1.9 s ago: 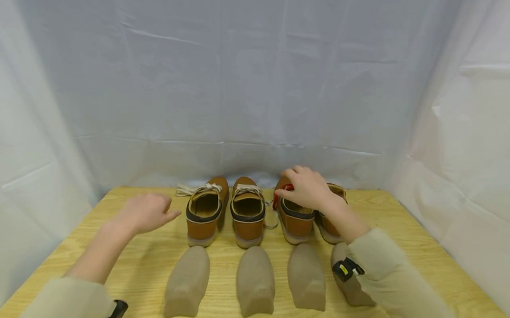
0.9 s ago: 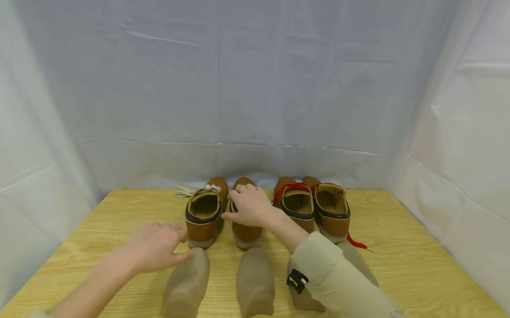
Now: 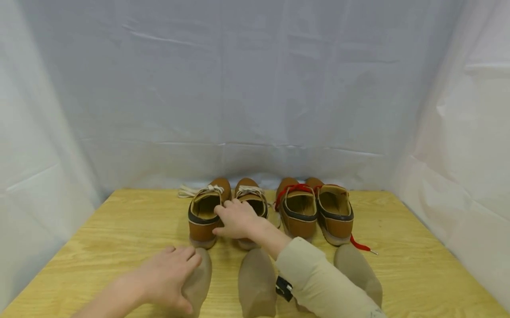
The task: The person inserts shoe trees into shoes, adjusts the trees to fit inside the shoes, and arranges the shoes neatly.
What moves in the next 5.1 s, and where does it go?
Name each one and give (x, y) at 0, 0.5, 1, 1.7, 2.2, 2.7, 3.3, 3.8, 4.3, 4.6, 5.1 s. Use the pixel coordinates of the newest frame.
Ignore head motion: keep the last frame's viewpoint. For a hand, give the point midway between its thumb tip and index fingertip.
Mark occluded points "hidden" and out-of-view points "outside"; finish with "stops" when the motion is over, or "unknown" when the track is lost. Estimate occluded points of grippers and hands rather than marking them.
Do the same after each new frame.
beige shoe tree: (195, 283) (196, 282) (197, 282) (196, 282) (196, 280) (194, 268) (186, 245) (186, 224) (195, 218) (196, 220) (199, 218)
left hand: (194, 283) (198, 288) (194, 294) (189, 297) (186, 289) (186, 275) (179, 252) (181, 228) (189, 221) (190, 220) (194, 217)

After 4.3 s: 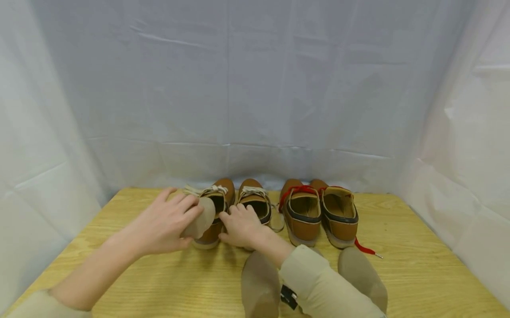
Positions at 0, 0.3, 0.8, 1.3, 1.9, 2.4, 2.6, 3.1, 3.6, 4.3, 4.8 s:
beige shoe tree: (198, 218) (199, 220) (203, 217) (205, 215) (205, 214) (206, 215) (206, 215) (208, 215) (209, 214) (212, 212) (213, 211)
left hand: (193, 221) (194, 220) (197, 217) (200, 213) (200, 213) (200, 214) (200, 215) (202, 216) (203, 215) stops

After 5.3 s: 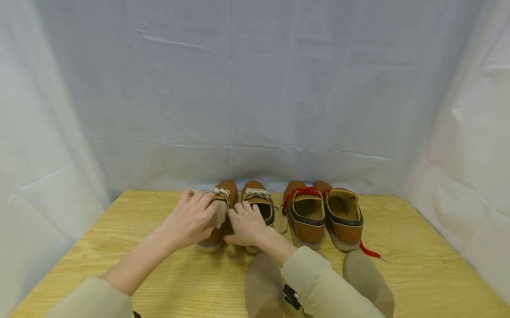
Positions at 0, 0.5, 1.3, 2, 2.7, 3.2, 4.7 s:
left hand: (210, 212) (212, 211) (215, 207) (215, 206) stops

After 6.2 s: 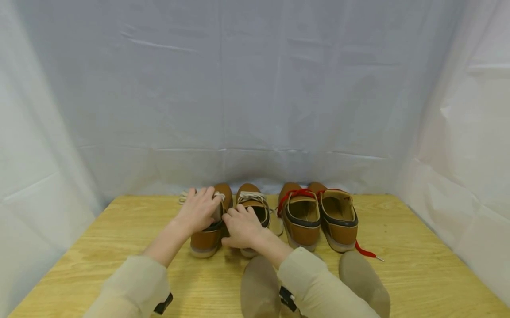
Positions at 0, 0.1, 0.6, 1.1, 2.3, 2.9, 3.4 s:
right hand: (217, 228) (217, 227) (217, 228) (217, 227) (217, 227) (224, 224) (236, 232)

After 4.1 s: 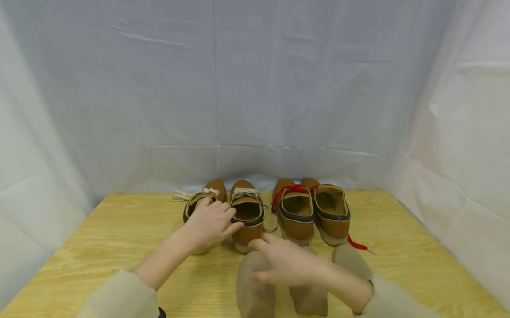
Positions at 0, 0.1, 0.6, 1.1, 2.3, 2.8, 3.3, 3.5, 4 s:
beige shoe tree: (256, 286) (256, 286) (256, 286) (253, 286) (250, 284) (252, 277) (255, 271) (257, 267) (269, 242)
left hand: (232, 218) (232, 221) (235, 227) (236, 227) (234, 228) stops
right hand: (242, 258) (242, 265) (244, 292) (246, 290) (246, 288) (248, 276) (254, 272) (255, 270) (271, 241)

